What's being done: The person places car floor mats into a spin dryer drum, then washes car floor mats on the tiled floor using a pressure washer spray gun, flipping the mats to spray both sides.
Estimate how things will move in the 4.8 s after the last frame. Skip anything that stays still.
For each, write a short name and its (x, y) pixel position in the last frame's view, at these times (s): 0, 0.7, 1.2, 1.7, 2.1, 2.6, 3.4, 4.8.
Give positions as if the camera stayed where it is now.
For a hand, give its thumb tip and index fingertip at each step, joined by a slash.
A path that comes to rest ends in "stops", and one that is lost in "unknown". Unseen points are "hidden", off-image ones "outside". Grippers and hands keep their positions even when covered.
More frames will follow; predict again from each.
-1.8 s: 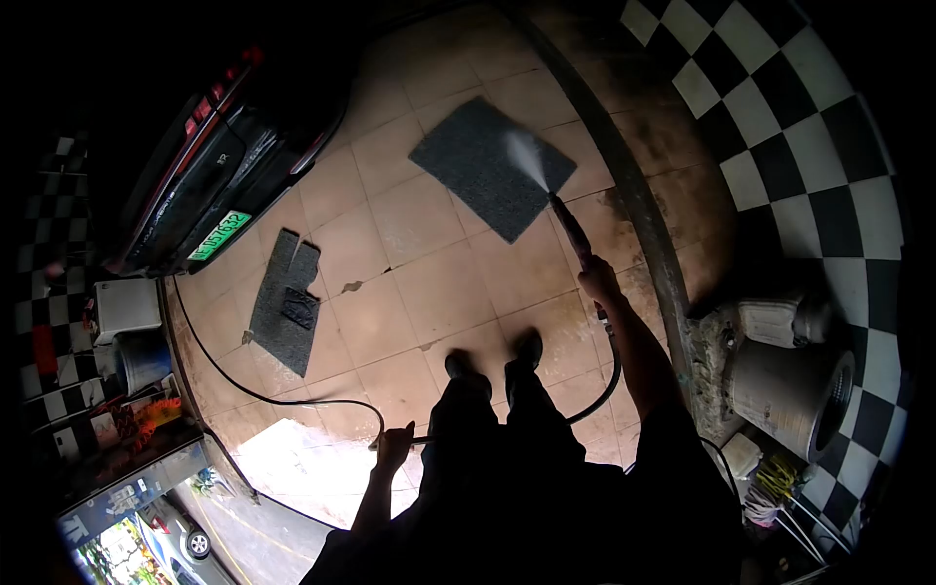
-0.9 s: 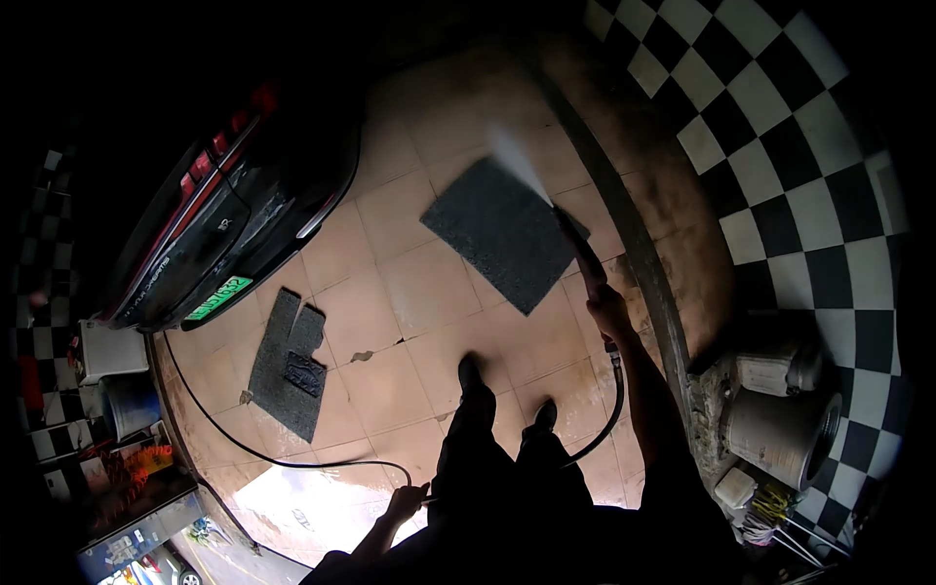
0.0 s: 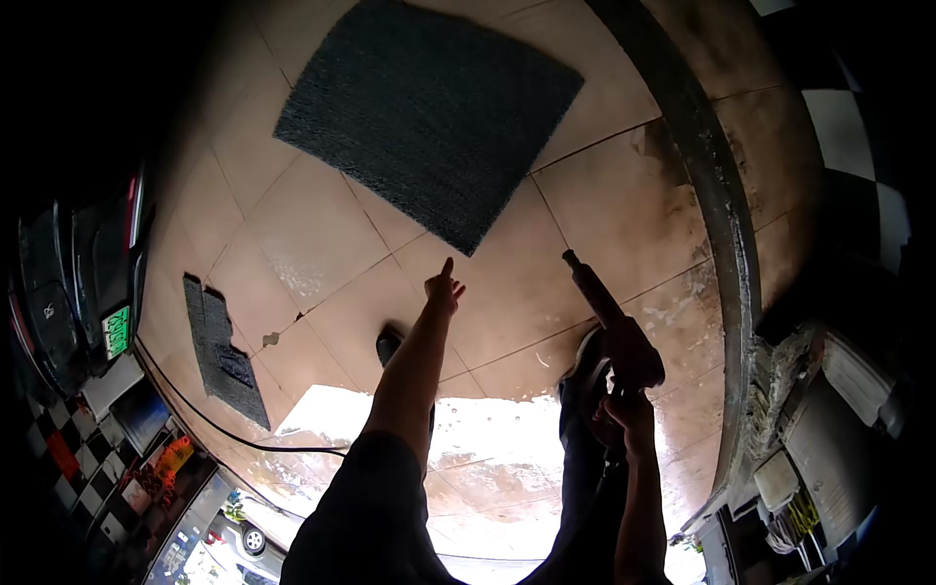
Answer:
dark grey rectangular car floor mat: (431, 117) (423, 106) (407, 87) (281, 92) (236, 125) (450, 105) (450, 105) (496, 123)
maroon pressure washer spray gun: (626, 344) (635, 351) (612, 346) (634, 362) (652, 344) (668, 399) (602, 393) (615, 366)
left hand: (451, 259)/(451, 271) (457, 220)/(461, 225) (409, 184)/(411, 183) unknown
right hand: (609, 401)/(612, 389) (613, 406)/(619, 393) (588, 404)/(594, 392) (596, 448)/(605, 434) (610, 454)/(624, 421) (626, 487)/(635, 466) (545, 507)/(562, 507) (595, 413)/(598, 401)

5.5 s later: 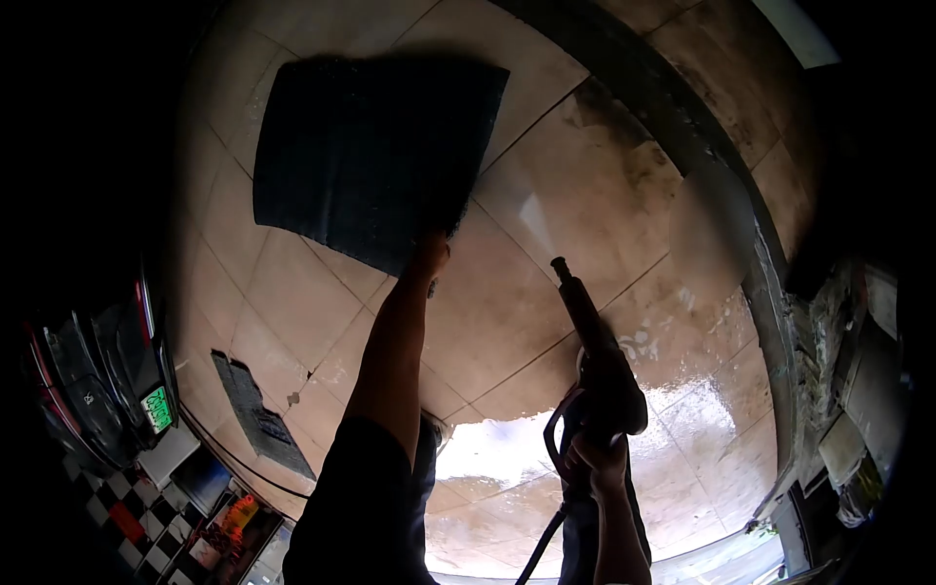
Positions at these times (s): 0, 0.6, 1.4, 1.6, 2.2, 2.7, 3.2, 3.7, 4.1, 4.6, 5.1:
dark grey rectangular car floor mat: (376, 154) (374, 160) (359, 174) (347, 168) (277, 184) (140, 293) (177, 483) (277, 423) stops
maroon pressure washer spray gun: (608, 373) (574, 376) (571, 381) (542, 385) (547, 392) (316, 463) (121, 502) hidden outside outside outside
black pressure hose: (285, 490) (285, 490) (285, 490) (285, 490) (285, 490) (285, 490) (285, 490) (387, 542) outside outside outside
left hand: (443, 242)/(437, 225) (464, 231)/(459, 229) (459, 235)/(453, 235) (459, 214)/(451, 216) (337, 230)/(337, 235) (92, 357)/(103, 360) (182, 529)/(192, 531) outside outside outside outside
right hand: (575, 442)/(586, 425) (549, 443)/(556, 423) (546, 446)/(556, 423) (524, 450)/(533, 429) (522, 458)/(532, 432) (357, 541)/(368, 493) (188, 573)/(185, 543) outside/(125, 576) outside outside outside

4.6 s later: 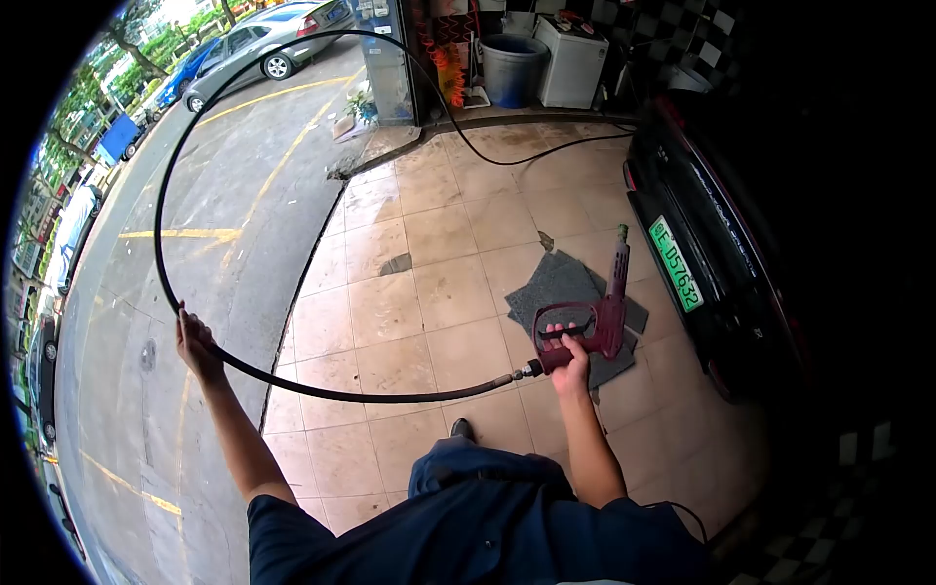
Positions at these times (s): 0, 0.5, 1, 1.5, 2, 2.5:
maroon pressure washer spray gun: (608, 319) (554, 251) (525, 200) (505, 95) (502, 35) (478, 14)
black pressure hose: (161, 219) (340, 235) (333, 244) stops
left hand: (185, 311)/(184, 298) (402, 282)/(385, 274) (500, 233)/(500, 232) (495, 130)/(484, 136) (496, 59)/(492, 62) (478, 34)/(474, 35)
right hand: (565, 338)/(571, 326) (522, 250)/(529, 251) (507, 195)/(516, 199) (490, 105)/(499, 102) (496, 43)/(501, 38) (478, 22)/(481, 17)

